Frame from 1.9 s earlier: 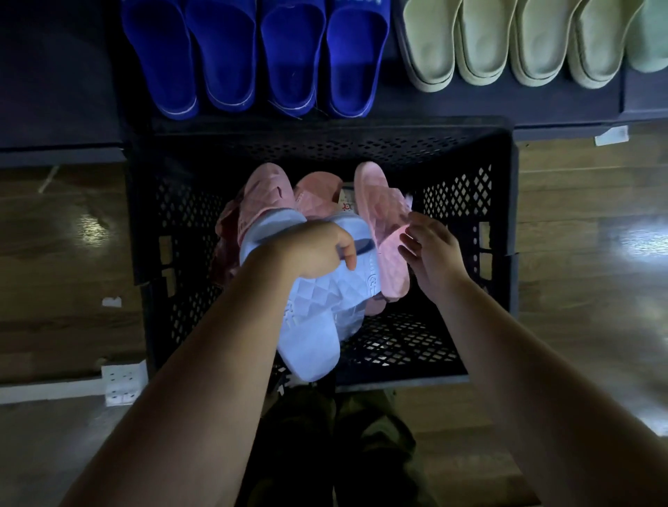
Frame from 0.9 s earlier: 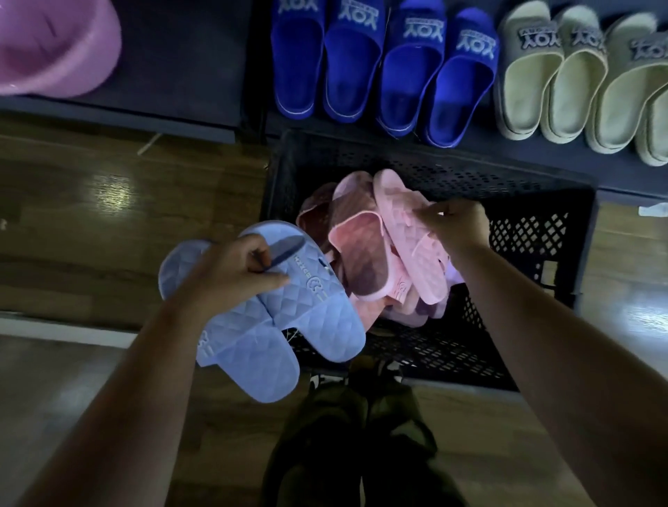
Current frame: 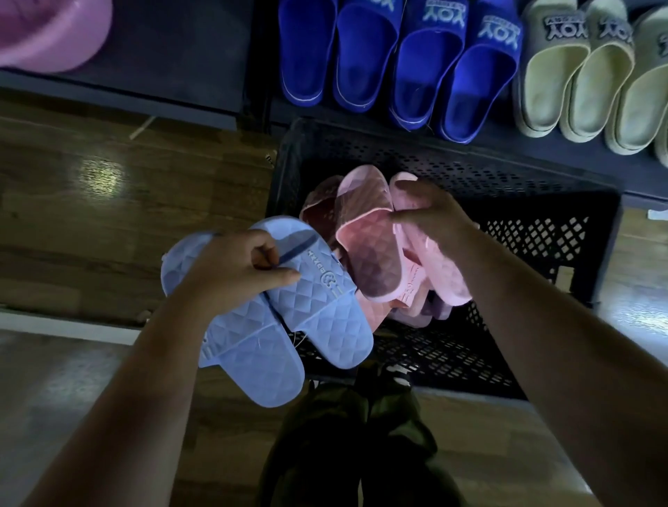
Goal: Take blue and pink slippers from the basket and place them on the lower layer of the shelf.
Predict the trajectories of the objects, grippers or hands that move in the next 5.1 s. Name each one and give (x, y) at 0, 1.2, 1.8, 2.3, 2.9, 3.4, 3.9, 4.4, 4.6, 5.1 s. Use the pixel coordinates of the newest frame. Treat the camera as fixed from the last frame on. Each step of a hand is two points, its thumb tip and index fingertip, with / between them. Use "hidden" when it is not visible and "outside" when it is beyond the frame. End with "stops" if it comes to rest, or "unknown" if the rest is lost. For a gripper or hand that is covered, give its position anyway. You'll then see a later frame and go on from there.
pair of light blue quilted slippers: (271, 308) hidden hidden hidden outside hidden hidden hidden hidden hidden

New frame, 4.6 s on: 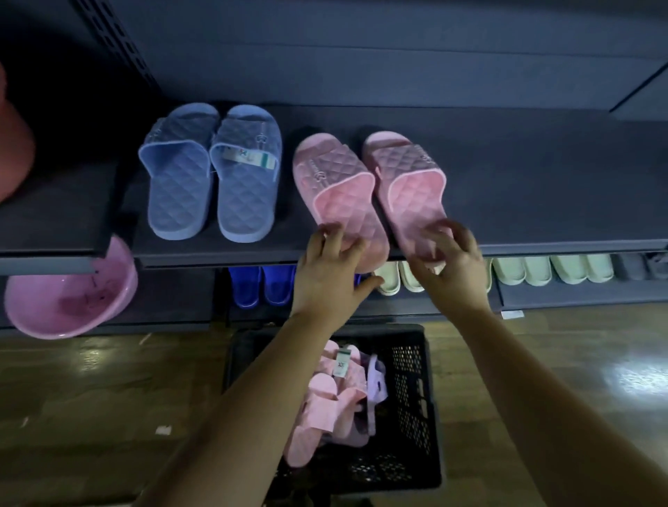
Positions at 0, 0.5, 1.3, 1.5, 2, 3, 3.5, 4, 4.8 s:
pair of pink quilted slippers: (374, 199) (352, 174) (346, 169) stops
pair of pink quilted slippers: (341, 374) (341, 374) (341, 374) (341, 374) (341, 374) (332, 376) (347, 386) (369, 385) (373, 385)
left hand: (376, 282)/(359, 248) (322, 247)/(319, 224) (318, 295)/(315, 276) (292, 364)/(293, 352) (294, 423)/(294, 419) (292, 379)/(291, 368) (272, 389)/(272, 378) (276, 373)/(279, 369) (292, 367)/(292, 363)
right hand: (412, 258)/(419, 236) (372, 231)/(377, 204) (399, 284)/(397, 262) (389, 349)/(382, 339) (364, 405)/(359, 400) (333, 368)/(326, 354) (345, 368)/(342, 360) (373, 371)/(372, 361) (376, 368)/(375, 360)

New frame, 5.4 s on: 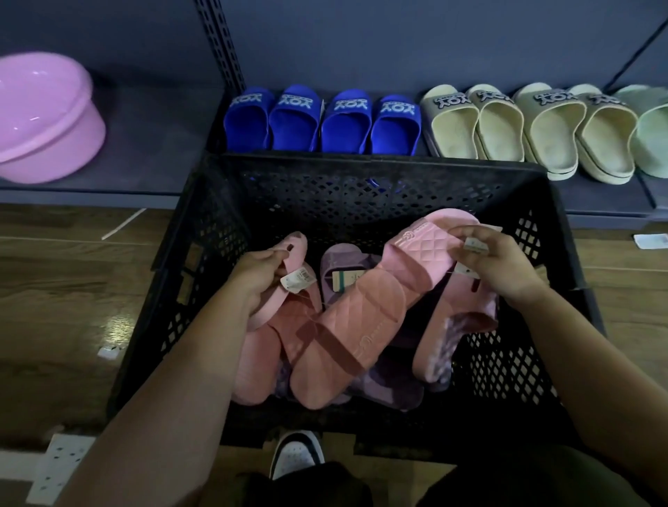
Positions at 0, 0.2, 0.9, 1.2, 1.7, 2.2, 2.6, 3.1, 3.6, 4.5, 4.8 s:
pair of pink quilted slippers: (315, 314) (314, 309) (332, 325) (330, 329) (310, 314) (220, 137) hidden hidden outside outside outside
pair of pink quilted slippers: (443, 280) (442, 280) (443, 282) (441, 283) (431, 277) (507, 137) hidden hidden outside outside outside
left hand: (288, 251)/(290, 255) (284, 249)/(287, 252) (339, 277)/(378, 276) (379, 304)/(386, 308) (339, 288)/(327, 282) (259, 57)/(230, 63) unknown
right hand: (449, 247)/(446, 234) (450, 248)/(448, 235) (449, 248)/(446, 237) (447, 247)/(444, 234) (448, 239)/(448, 226) (591, 27)/(576, 9) unknown

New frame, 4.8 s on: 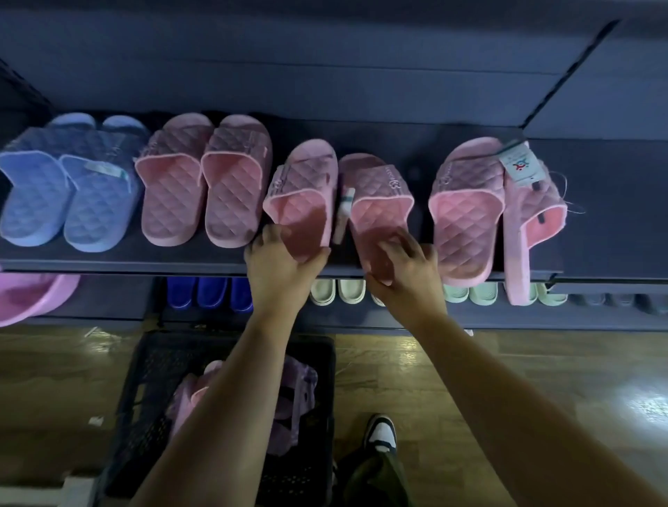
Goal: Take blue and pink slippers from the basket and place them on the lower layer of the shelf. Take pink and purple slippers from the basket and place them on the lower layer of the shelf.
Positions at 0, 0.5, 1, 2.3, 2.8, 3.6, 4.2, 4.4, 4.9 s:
pair of pink quilted slippers: (340, 209) (336, 188) (333, 184) (334, 186) (334, 186) (334, 186) hidden hidden hidden
pair of pink quilted slippers: (496, 217) (496, 217) (496, 217) (489, 199) (468, 189) (425, 214) hidden hidden hidden
left hand: (331, 247)/(290, 234) (330, 237)/(299, 215) (369, 228)/(345, 201) (463, 265)/(431, 235) (441, 258)/(410, 224) (188, 397)/(195, 385) (192, 384)/(197, 375) (196, 367)/(199, 359) (196, 383)/(186, 379)
right hand: (369, 273)/(379, 255) (348, 244)/(365, 213) (436, 227)/(432, 202) (503, 245)/(518, 222) (473, 239)/(484, 218) (291, 375)/(289, 360) (274, 381)/(274, 375) (272, 371)/(272, 365) (280, 372)/(279, 366)

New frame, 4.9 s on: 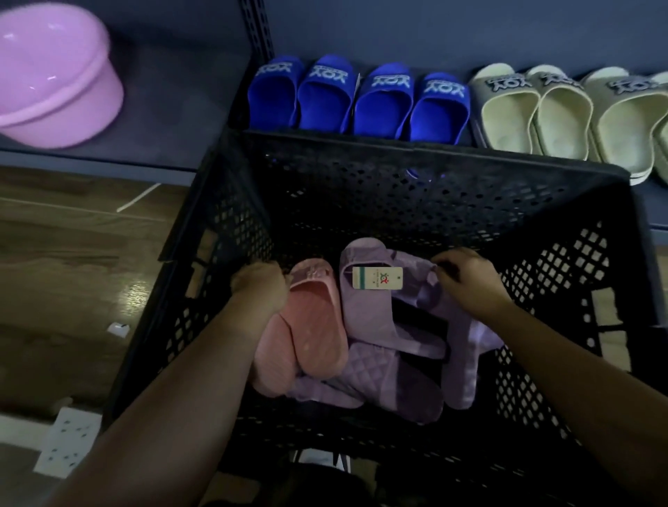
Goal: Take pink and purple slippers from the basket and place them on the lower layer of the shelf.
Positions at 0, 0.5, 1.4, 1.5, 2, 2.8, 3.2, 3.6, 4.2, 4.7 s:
pair of pink quilted slippers: (297, 326) (303, 326) (306, 329) (307, 328) (296, 318) (303, 317) (305, 317) (303, 303) hidden hidden
pair of purple quilted slippers: (412, 305) (412, 305) (412, 305) (421, 307) (422, 308) (403, 300) (406, 303) (427, 289) hidden hidden
left hand: (290, 271)/(270, 268) (286, 263)/(283, 277) (313, 272)/(319, 263) (327, 267)/(318, 268) (317, 250)/(309, 249) (321, 252)/(312, 247) (322, 253)/(315, 256) (321, 257)/(304, 269) unknown
right hand: (440, 269)/(434, 262) (440, 269)/(433, 263) (468, 262)/(455, 261) (468, 269)/(455, 270) (460, 298)/(448, 275) (404, 272)/(402, 250) (370, 256)/(366, 242) (419, 256)/(440, 257) unknown

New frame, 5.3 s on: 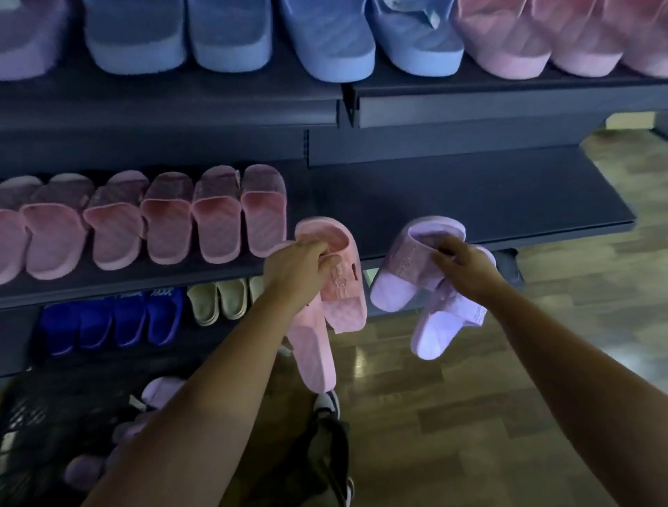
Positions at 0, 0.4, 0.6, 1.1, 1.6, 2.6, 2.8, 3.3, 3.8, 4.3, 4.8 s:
pair of pink quilted slippers: (318, 298) (345, 233) (347, 222) (344, 221) (345, 217) (337, 218) (334, 212) stops
pair of purple quilted slippers: (431, 282) (444, 230) (444, 210) (434, 217) (433, 217) (433, 217) (433, 217) (433, 217) (433, 217) (418, 203) (413, 201)
left hand: (337, 252)/(324, 259) (362, 184)/(351, 188) (371, 169)/(356, 169) (358, 180)/(348, 176) (363, 228)/(328, 222) (335, 230)/(297, 212) (334, 225)/(298, 208) (356, 228)/(335, 216) (444, 255)/(415, 238) (423, 241)/(401, 223) (420, 239)/(397, 221)
right hand: (436, 255)/(435, 251) (439, 195)/(437, 197) (432, 174)/(432, 182) (423, 195)/(419, 183) (405, 204)/(401, 203) (387, 224)/(383, 227) (382, 217)/(377, 219) (417, 215)/(408, 210) (453, 256)/(463, 239) (431, 226)/(443, 207) (424, 229)/(439, 208)

